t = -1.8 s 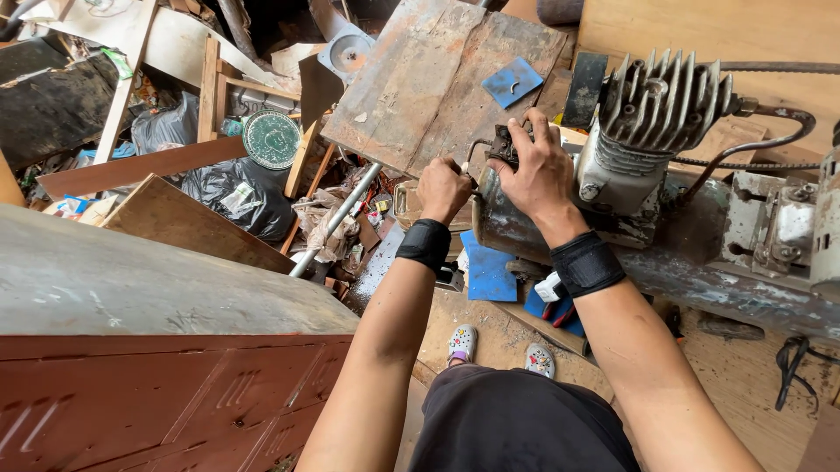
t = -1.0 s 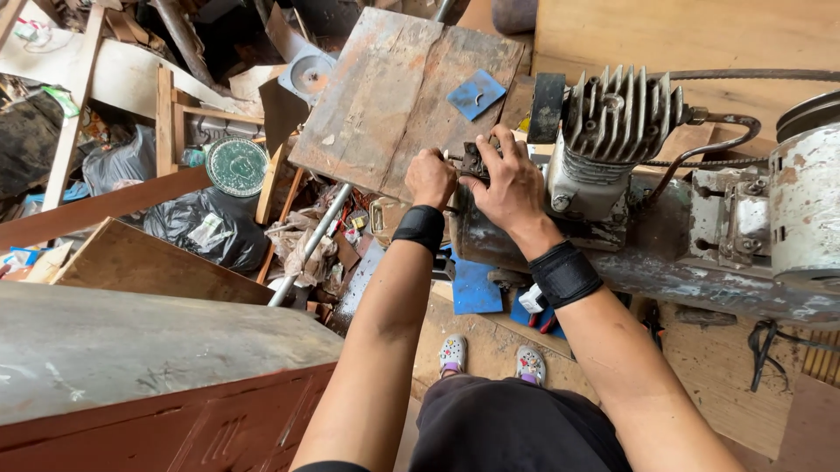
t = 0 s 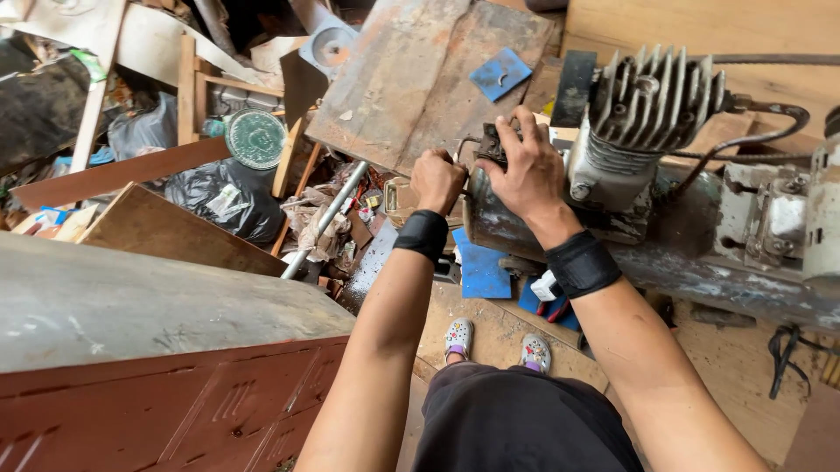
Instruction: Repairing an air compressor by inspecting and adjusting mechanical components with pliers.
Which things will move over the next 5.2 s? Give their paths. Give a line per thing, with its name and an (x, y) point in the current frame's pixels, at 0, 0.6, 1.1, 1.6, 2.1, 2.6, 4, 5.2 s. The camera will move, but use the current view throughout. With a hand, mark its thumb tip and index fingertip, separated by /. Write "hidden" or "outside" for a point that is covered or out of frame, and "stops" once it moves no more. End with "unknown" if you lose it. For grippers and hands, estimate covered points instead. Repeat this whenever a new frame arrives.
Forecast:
small wooden-handled brush: (455, 160) (462, 132) (464, 131) (465, 129) (463, 137) (455, 139) (478, 179) (478, 183)
left hand: (464, 165)/(454, 166) (469, 138)/(462, 138) (472, 134)/(467, 136) (475, 140)/(468, 136) (466, 149)/(462, 146) (466, 152)/(456, 139) (484, 195)/(475, 167) (481, 200)/(471, 164)
right hand: (476, 168)/(500, 121) (476, 163)/(503, 116) (482, 160)/(500, 119) (542, 210)/(551, 199) (548, 215)/(552, 209) (591, 251)/(600, 246) (637, 314)/(656, 322) (651, 317)/(665, 338)

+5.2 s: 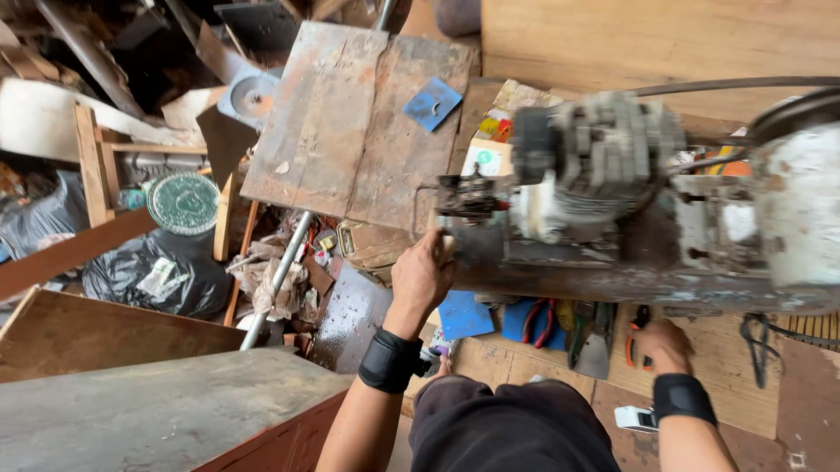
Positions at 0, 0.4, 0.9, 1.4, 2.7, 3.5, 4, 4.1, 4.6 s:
small wooden-handled brush: (445, 246) (388, 213) (419, 203) (423, 202) (447, 186) (450, 180) (443, 187) stops
left hand: (451, 263)/(434, 228) (405, 217)/(391, 189) (418, 207)/(418, 180) (427, 206)/(436, 180) (482, 204)/(449, 153) (482, 197)/(452, 149) (475, 213)/(450, 149) (477, 214)/(455, 158) (478, 215)/(448, 164)
right hand: (628, 328)/(645, 345) (629, 315)/(638, 318) (505, 167)/(556, 125) (485, 143)/(517, 117) (607, 318)/(637, 288) (534, 194)/(571, 159) (548, 193)/(589, 156) (539, 186)/(585, 144) (531, 188)/(578, 141)

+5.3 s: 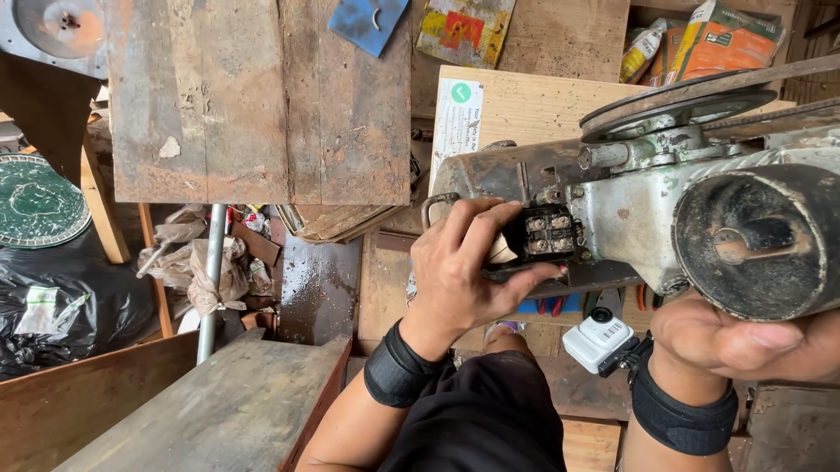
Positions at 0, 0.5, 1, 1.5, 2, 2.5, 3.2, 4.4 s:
small wooden-handled brush: (504, 246) (498, 245) (450, 260) (419, 208) hidden hidden (425, 234) (421, 208)
left hand: (561, 269)/(522, 204) (559, 272)/(516, 199) (500, 274)/(464, 207) (443, 201)/(408, 188) (428, 193)/(414, 203) (430, 183)/(423, 194) (437, 238)/(429, 238) (430, 210)/(427, 216)
right hand: (774, 314)/(829, 211) (770, 315)/outside (744, 314)/(796, 212) (707, 283)/(772, 192) (704, 276)/(788, 189) (724, 284)/(801, 194) (716, 282)/(800, 190) (700, 262)/(814, 186)

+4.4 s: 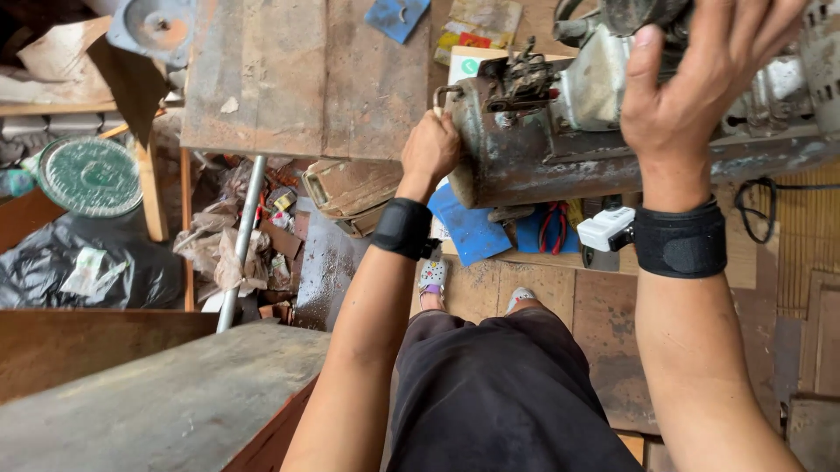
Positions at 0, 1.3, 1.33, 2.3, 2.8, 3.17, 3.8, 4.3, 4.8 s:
dark long-nose pliers: hidden hidden hidden (683, 225) (802, 218) (784, 191) (740, 167) (720, 163) (693, 168)
left hand: (446, 112)/(443, 128) (421, 151)/(410, 161) (426, 149)/(416, 162) (423, 150)/(415, 156) (445, 149)/(439, 159) (429, 151)/(424, 159) (427, 159)/(419, 163) (437, 155)/(436, 163) (423, 153)/(417, 161)
right hand: (639, 36)/outside (607, 211)/(621, 187) (606, 210)/(619, 189) (707, 228)/(691, 226) outside (811, 209)/(824, 209) (751, 167)/(777, 170) (738, 166)/(711, 151) (701, 165)/(676, 171)

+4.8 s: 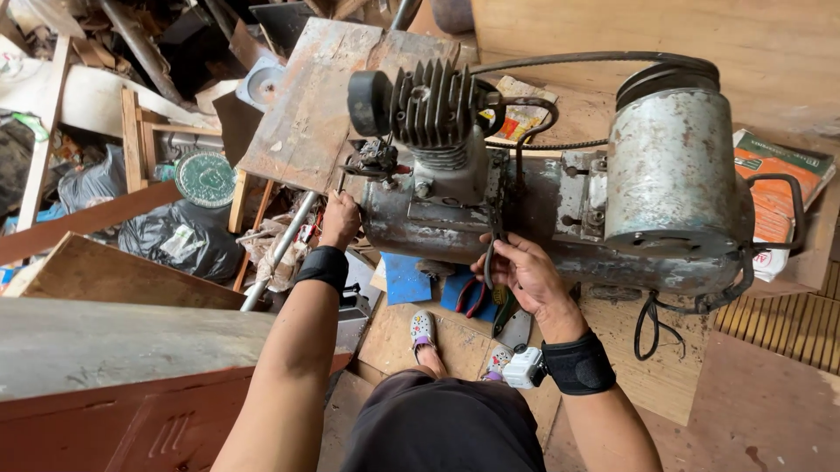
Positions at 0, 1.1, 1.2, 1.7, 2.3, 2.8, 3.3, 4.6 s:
dark long-nose pliers: (495, 243) (496, 244) (498, 240) (495, 244) (481, 246) (476, 247) (481, 245) (498, 252)
right hand: (499, 241)/(481, 241) (497, 232)/(485, 242) (500, 231)/(487, 243) (496, 233)/(483, 245) (483, 234)/(470, 245) (482, 233)/(468, 245) (487, 232)/(474, 243) (496, 241)/(480, 245)

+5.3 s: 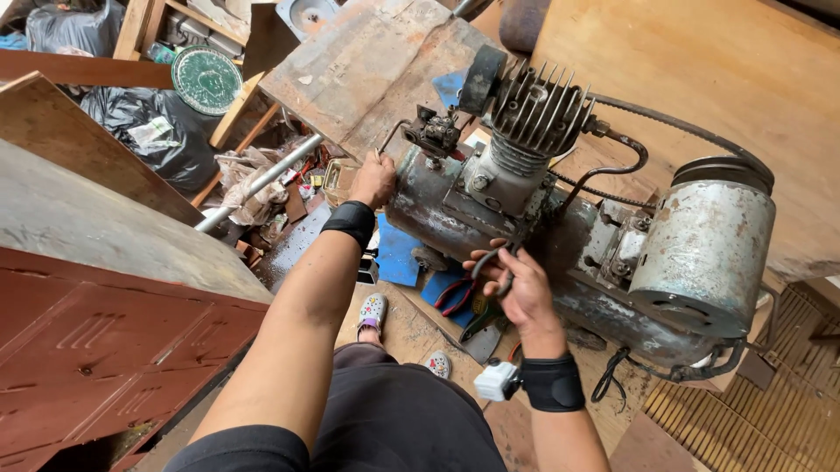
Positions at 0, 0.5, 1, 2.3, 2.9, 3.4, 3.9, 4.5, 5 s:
small wooden-handled brush: hidden hidden hidden (365, 149) (443, 224) (435, 228) (359, 213) (409, 229) (449, 279)
dark long-nose pliers: (503, 260) (532, 256) (504, 254) (525, 274) (555, 313) (557, 338) (549, 343) (537, 310) hidden
left hand: (385, 153)/(378, 161) (387, 155)/(381, 158) (386, 154)/(379, 159) (374, 149)/(372, 161) (457, 229)/(440, 230) (448, 231)/(437, 228) (373, 216)/(364, 217) (406, 234)/(407, 217) (448, 279)/(463, 267)
right hand: (505, 249)/(495, 244) (537, 248)/(519, 255) (508, 244)/(495, 239) (524, 272)/(511, 266) (550, 320)/(540, 304) (553, 341)/(543, 327) (544, 346)/(539, 351) (551, 307)/(537, 309) (516, 299)/(500, 296)

